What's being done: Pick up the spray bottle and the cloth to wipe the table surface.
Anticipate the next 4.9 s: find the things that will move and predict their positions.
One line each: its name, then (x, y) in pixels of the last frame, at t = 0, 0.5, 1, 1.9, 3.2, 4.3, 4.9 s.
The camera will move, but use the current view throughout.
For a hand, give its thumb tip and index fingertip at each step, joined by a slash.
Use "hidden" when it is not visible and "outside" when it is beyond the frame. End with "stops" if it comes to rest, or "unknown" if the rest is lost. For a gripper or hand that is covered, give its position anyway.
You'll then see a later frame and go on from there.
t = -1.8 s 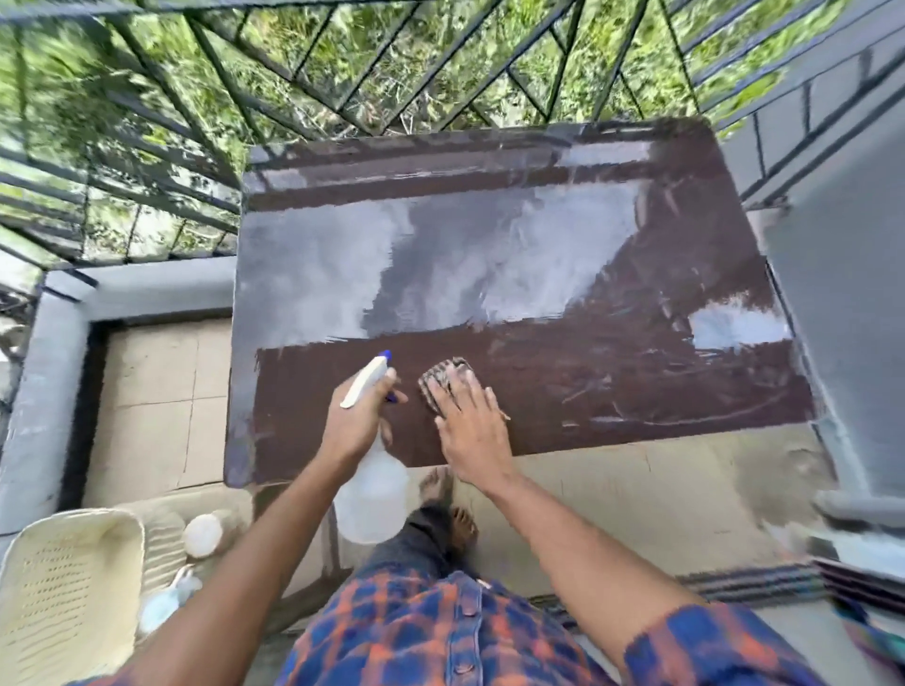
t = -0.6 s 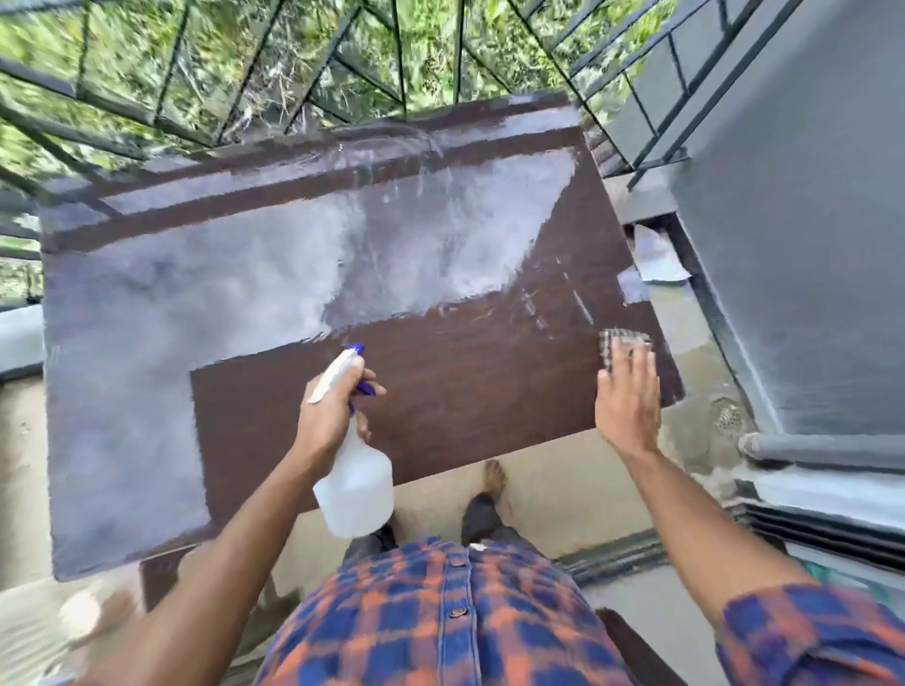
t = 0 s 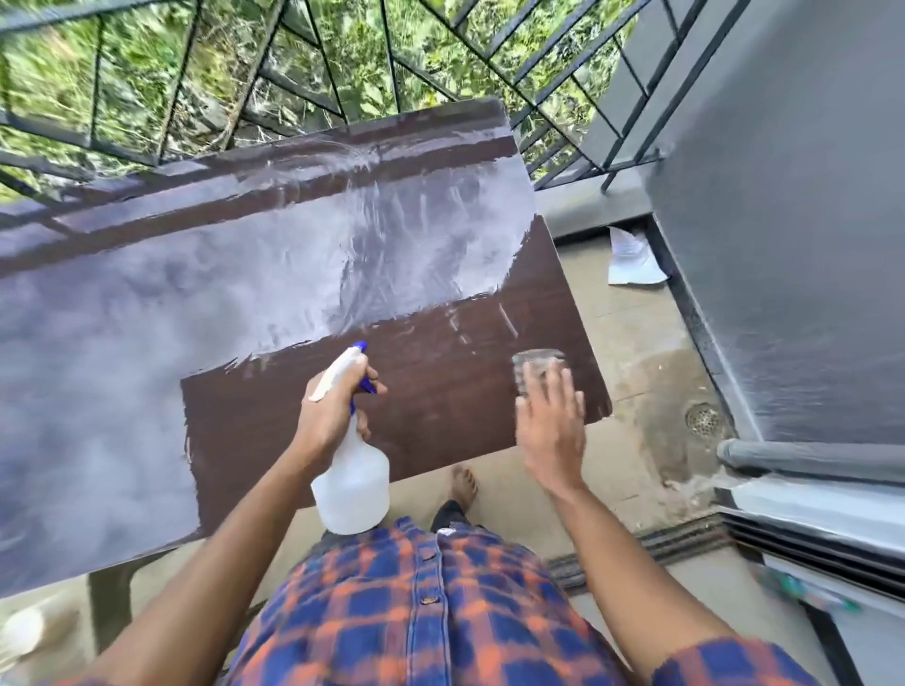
white spray bottle with blue nozzle: (351, 451) (378, 437) (355, 440) (253, 441) (200, 443) (281, 355) (261, 335)
dark checkered cloth: (539, 372) (604, 384) (582, 325) (548, 302) (285, 343) (506, 252) (328, 209)
left hand: (359, 355)/(377, 374) (386, 341)/(401, 365) (356, 348)/(373, 369) (244, 357)/(264, 370) (169, 366)/(193, 374) (257, 280)/(273, 292) (223, 268)/(231, 257)
right hand: (525, 403)/(532, 370) (587, 409)/(600, 379) (572, 346)/(586, 315) (531, 334)/(548, 305) (275, 382)/(276, 344) (483, 280)/(499, 251) (333, 235)/(319, 204)

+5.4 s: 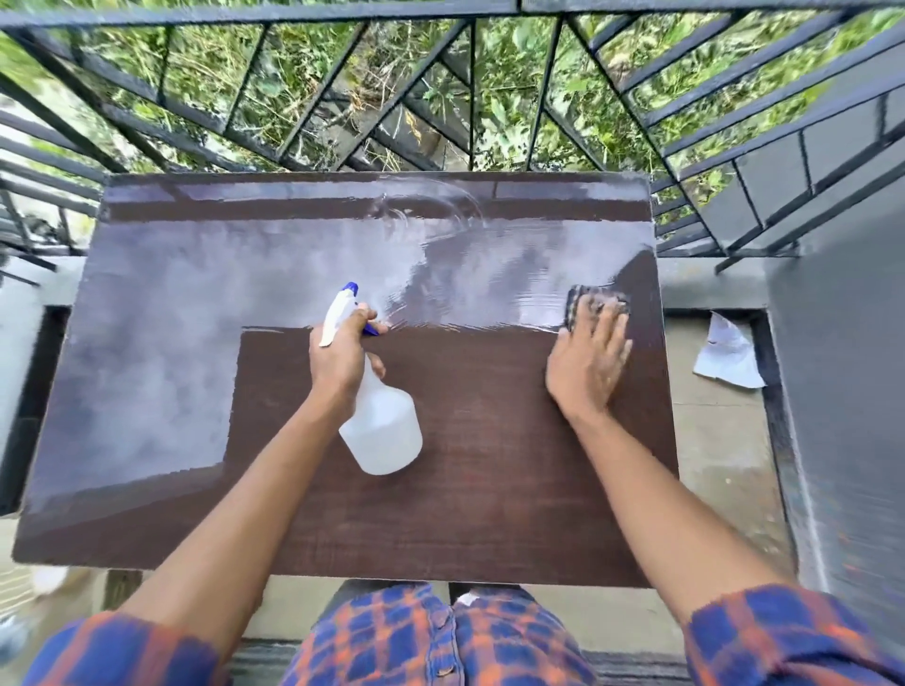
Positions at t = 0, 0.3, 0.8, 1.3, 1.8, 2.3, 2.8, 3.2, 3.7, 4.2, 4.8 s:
white spray bottle with blue nozzle: (373, 393) (349, 373) (333, 284) (364, 281) (365, 282) (390, 293) (421, 333) (370, 357) (312, 412) (300, 406) (272, 376)
dark checkered cloth: (595, 310) (398, 280) (450, 169) (648, 204) (412, 204) (637, 217) (654, 345) (560, 278) (590, 311) (339, 337) (323, 285)
left hand: (363, 308)/(370, 321) (335, 288)/(349, 299) (327, 204)/(338, 216) (381, 204)/(391, 218) (384, 204)/(395, 219) (417, 215)/(424, 231) (453, 255)/(459, 271) (395, 273)/(405, 286) (323, 321)/(337, 324) (308, 317)/(320, 316) (280, 287)/(286, 272)
right hand: (564, 338)/(590, 304) (397, 319)/(390, 280) (442, 190)/(445, 157) (625, 228)/(650, 204) (409, 248)/(400, 214) (627, 241)/(640, 209) (634, 374)/(653, 345) (541, 310)/(555, 272) (577, 346)/(586, 318) (354, 377)/(333, 349) (335, 324)/(320, 298)

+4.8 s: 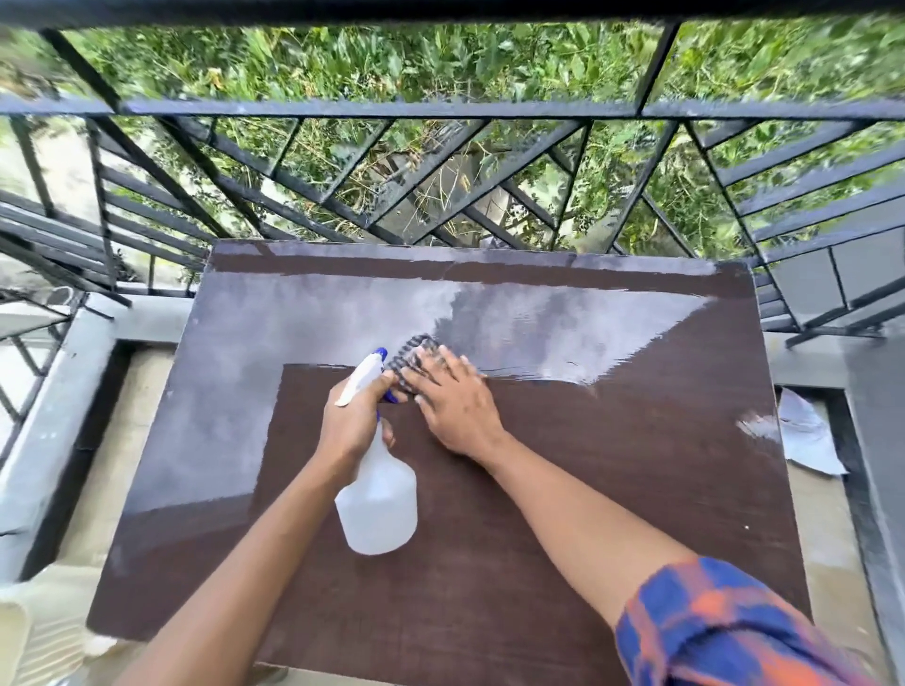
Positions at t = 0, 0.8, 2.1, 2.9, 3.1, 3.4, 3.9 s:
white spray bottle with blue nozzle: (376, 464) (450, 378) (467, 541) (447, 588) (361, 613) outside outside
dark checkered cloth: (416, 361) (703, 268) (697, 418) (681, 476) (545, 429) (323, 506) (697, 571)
left hand: (390, 372)/(395, 356) (479, 305)/(484, 321) (498, 450)/(495, 422) (481, 488)/(491, 487) (392, 511)/(400, 500) (271, 569)/(272, 576) (298, 606)/(309, 607)
right hand: (425, 401)/(411, 373) (690, 286)/(709, 261) (687, 463)/(697, 423) (638, 508)/(670, 472) (519, 469)/(538, 422) (334, 572)/(324, 516) (650, 595)/(697, 562)

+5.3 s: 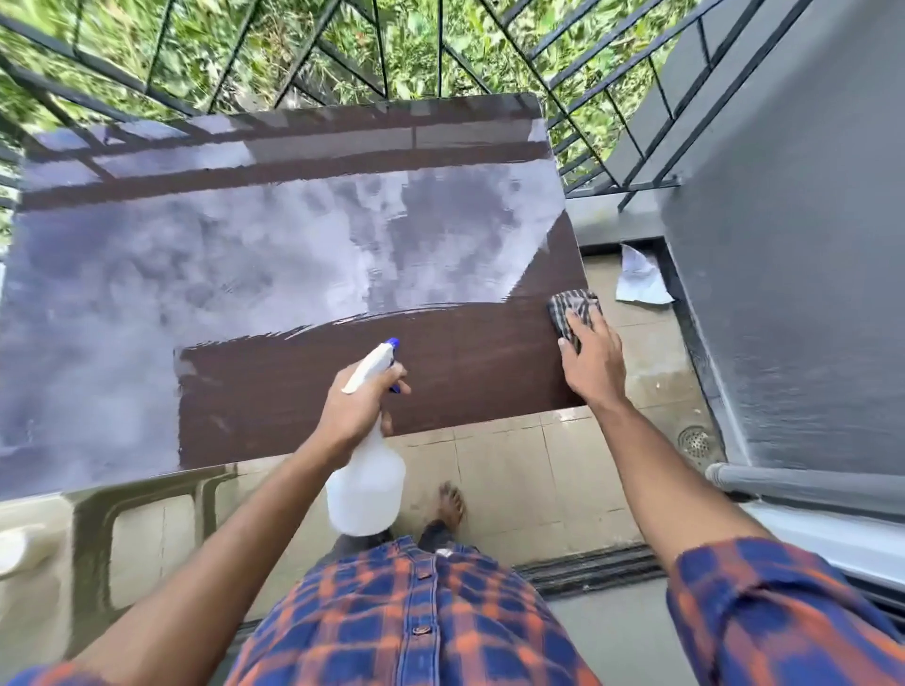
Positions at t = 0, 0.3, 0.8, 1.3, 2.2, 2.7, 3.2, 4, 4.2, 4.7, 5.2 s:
white spray bottle with blue nozzle: (368, 451) (374, 446) (339, 443) (344, 443) (343, 436) (379, 410) (400, 406) (418, 412) (417, 420) (409, 429) (394, 430)
dark checkered cloth: (574, 314) (550, 364) (575, 286) (515, 389) (518, 344) (594, 380) (583, 381) (600, 432) (627, 415) (625, 430) (608, 386)
left hand: (397, 366)/(402, 374) (402, 363)/(407, 373) (360, 355)/(364, 367) (362, 359)/(367, 370) (362, 352)/(367, 362) (407, 331)/(410, 343) (429, 329)/(432, 341) (455, 338)/(456, 350) (453, 346)/(453, 359) (446, 355)/(447, 366) (427, 354)/(428, 365)
right hand: (567, 345)/(570, 317) (556, 404)/(550, 373) (570, 311)/(574, 289) (535, 429)/(518, 403) (536, 378)/(516, 337) (608, 405)/(589, 364) (596, 409)/(574, 374) (611, 457)/(590, 429) (636, 444)/(626, 405) (631, 456)/(630, 417) (604, 398)/(617, 371)

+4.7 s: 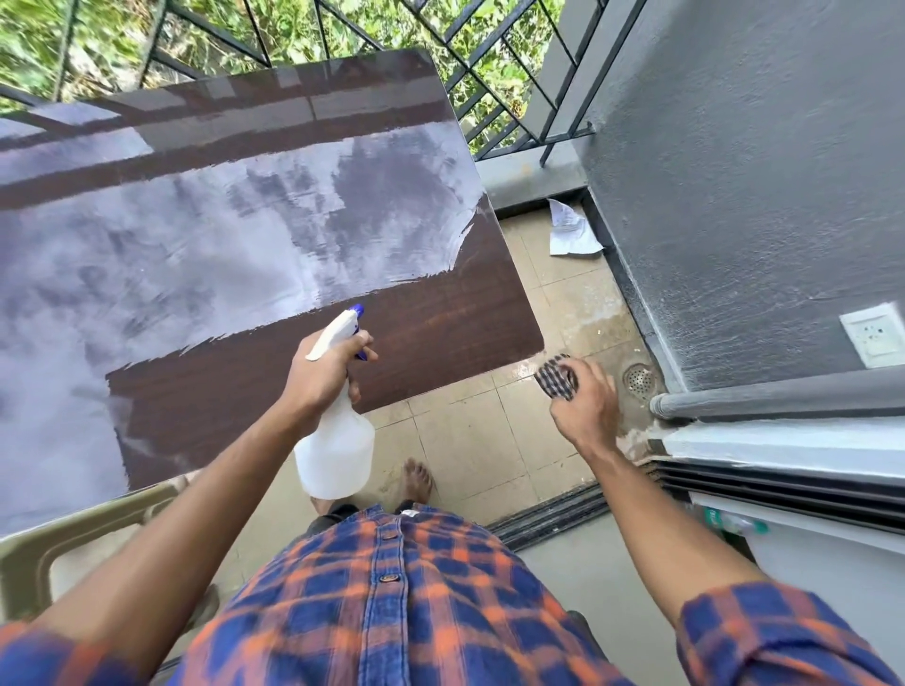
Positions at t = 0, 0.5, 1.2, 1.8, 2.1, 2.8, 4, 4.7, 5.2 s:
white spray bottle with blue nozzle: (337, 414) (321, 419) (296, 446) (227, 474) (157, 499) outside outside outside outside
dark checkered cloth: (557, 378) (536, 338) (406, 424) (474, 300) (362, 339) outside outside outside outside
left hand: (363, 334)/(367, 345) (342, 336)/(347, 347) (313, 362)/(319, 371) (221, 389)/(233, 393) (143, 415)/(157, 416) outside outside outside outside
right hand: (565, 401)/(560, 364) (532, 350)/(543, 323) (401, 415)/(427, 399) (462, 332)/(470, 296) (331, 379)/(353, 337) outside outside outside outside

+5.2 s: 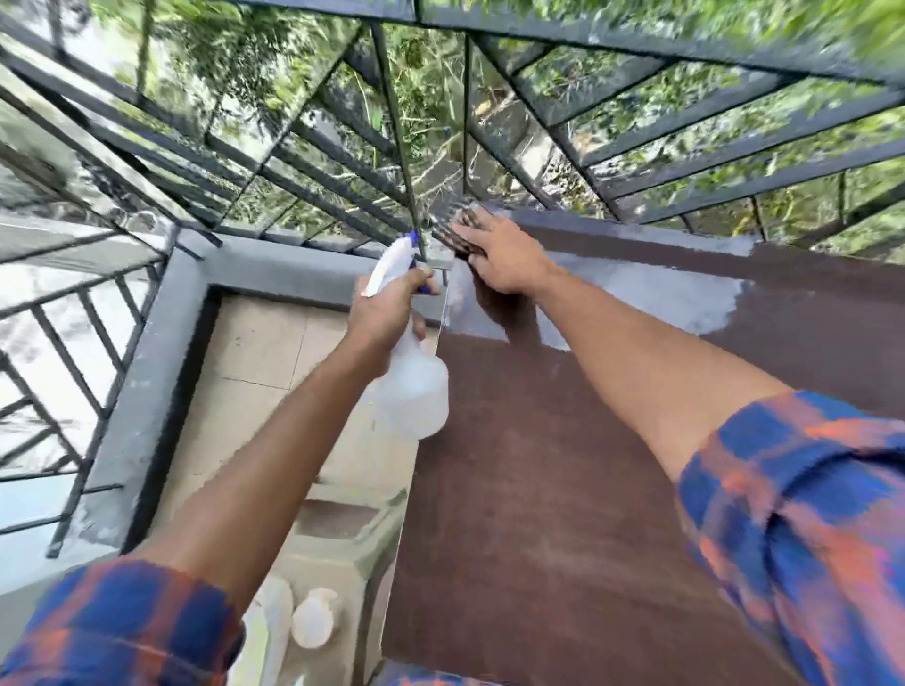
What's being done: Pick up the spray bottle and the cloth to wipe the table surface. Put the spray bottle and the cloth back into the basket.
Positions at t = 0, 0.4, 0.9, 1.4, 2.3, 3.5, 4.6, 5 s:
white spray bottle with blue nozzle: (407, 351) (433, 334) (467, 429) (560, 566) outside outside outside outside
dark checkered cloth: (461, 231) (747, 267) (530, 362) (603, 473) (662, 654) (476, 602) (184, 649) (207, 625)
left hand: (427, 272)/(432, 280) (449, 257)/(452, 264) (493, 350)/(495, 349) (586, 479)/(598, 484) (646, 636)/(662, 649) outside/(366, 684) outside outside
right hand: (471, 258)/(453, 225) (725, 287)/(754, 256) (551, 402)/(527, 368) (614, 523)/(602, 470) outside/(658, 669) (472, 678)/(470, 601) (200, 651)/(189, 643) (242, 650)/(246, 640)

